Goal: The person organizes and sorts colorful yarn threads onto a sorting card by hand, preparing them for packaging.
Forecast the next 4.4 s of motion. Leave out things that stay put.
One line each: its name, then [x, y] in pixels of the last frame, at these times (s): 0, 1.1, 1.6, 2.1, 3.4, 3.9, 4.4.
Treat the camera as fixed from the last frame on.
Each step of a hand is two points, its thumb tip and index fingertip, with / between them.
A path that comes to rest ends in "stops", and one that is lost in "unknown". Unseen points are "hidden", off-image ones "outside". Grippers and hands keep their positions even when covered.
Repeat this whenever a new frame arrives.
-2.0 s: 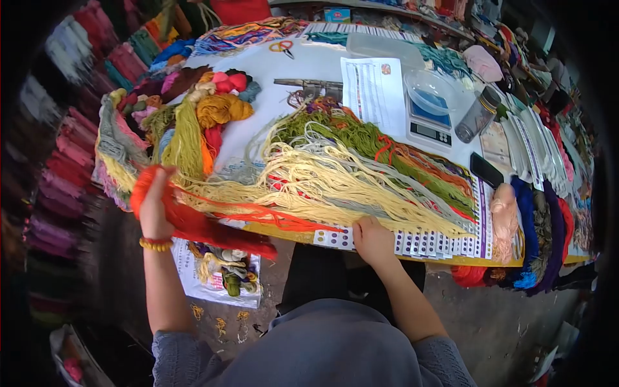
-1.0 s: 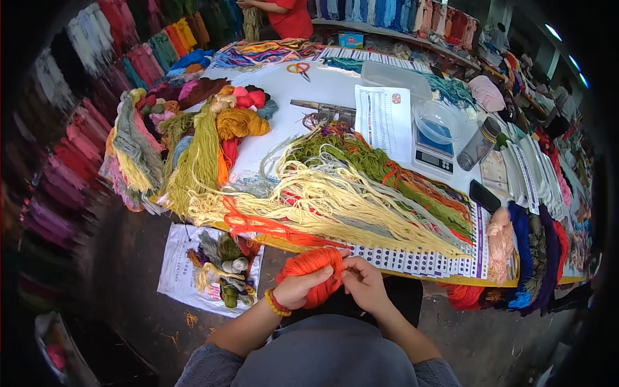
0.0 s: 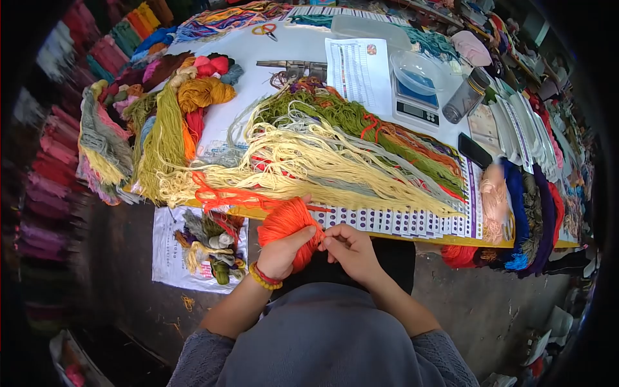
orange-red yarn skein: [288, 228] [290, 230] [288, 230] [287, 231] [271, 228] [307, 219] [309, 214]
orange-red yarn strand: hidden hidden hidden hidden [460, 208] [426, 210] [427, 208]
white perforated sorting card: [329, 217] [329, 217] [329, 217] [329, 217] [329, 217] [350, 213] [354, 206]
left hand: [313, 228]/[307, 199] [317, 230]/[312, 202] [314, 228]/[311, 204] [312, 233]/[309, 206] [305, 216]/[317, 217] [337, 210]/[341, 215] [342, 213]/[347, 215]
right hand: [326, 240]/[322, 240] [320, 245]/[320, 243] [320, 243]/[320, 242] [325, 241]/[324, 241] [393, 200]/[392, 199] [347, 210]/[350, 210] [351, 216]/[355, 209]

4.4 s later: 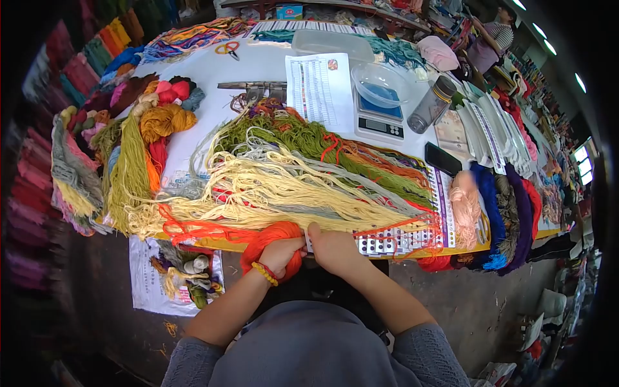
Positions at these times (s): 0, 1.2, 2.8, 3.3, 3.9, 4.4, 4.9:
orange-red yarn skein: [273, 243] [260, 239] [270, 250] [270, 250] [234, 249] [198, 227] [129, 228]
orange-red yarn strand: [392, 227] [386, 230] [384, 232] [382, 237] [279, 235] [261, 225] [218, 226]
white perforated sorting card: [309, 241] [303, 245] [314, 246] [307, 247] [295, 244] [297, 242] [296, 249]
left hand: [306, 239]/[310, 241] [292, 240]/[293, 244] [294, 232]/[307, 230] [296, 235]/[308, 240] [231, 219]/[229, 222] [195, 195]/[201, 207] [104, 181]/[109, 182]
right hand: [314, 243]/[318, 235] [312, 244]/[318, 235] [328, 228]/[328, 233] [313, 240]/[316, 241] [322, 227]/[325, 229] [317, 226]/[323, 229] [310, 235]/[321, 229]

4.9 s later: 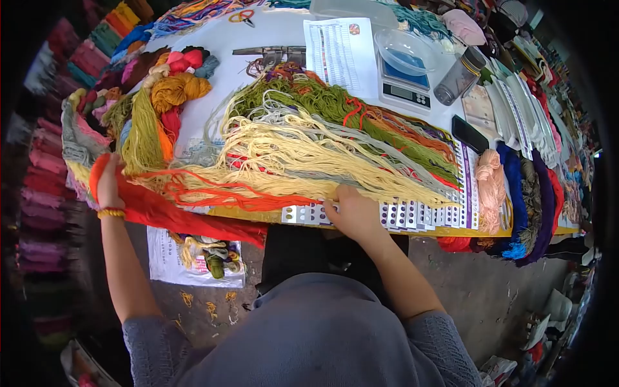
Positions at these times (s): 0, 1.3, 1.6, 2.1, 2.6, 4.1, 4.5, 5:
orange-red yarn skein: [140, 200] [275, 235] [271, 237] [273, 235] [274, 234] [191, 249] [233, 248] [286, 201]
orange-red yarn strand: hidden hidden hidden hidden hidden [510, 215] [459, 225] [398, 226]
left hand: [113, 154]/[118, 155] [297, 232]/[301, 209] [294, 235]/[301, 212] [298, 233]/[301, 207] [300, 229]/[303, 209] [150, 234]/[154, 236] [251, 223]/[257, 231] [313, 182]/[316, 176]
right hand: [330, 205]/[341, 198] [311, 243]/[310, 241] [314, 241]/[312, 238] [312, 240]/[309, 242] [311, 241]/[308, 240] [557, 213]/[554, 200] [398, 198]/[399, 193] [349, 191]/[350, 182]

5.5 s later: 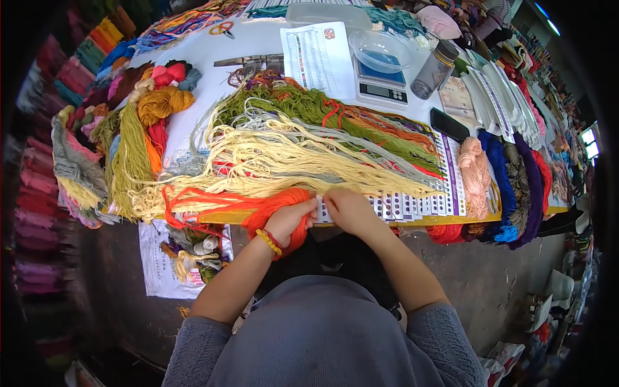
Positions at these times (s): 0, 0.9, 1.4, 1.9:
left hand: [315, 201]/[320, 201] [313, 200]/[316, 211] [321, 204]/[327, 205] [323, 202]/[330, 209]

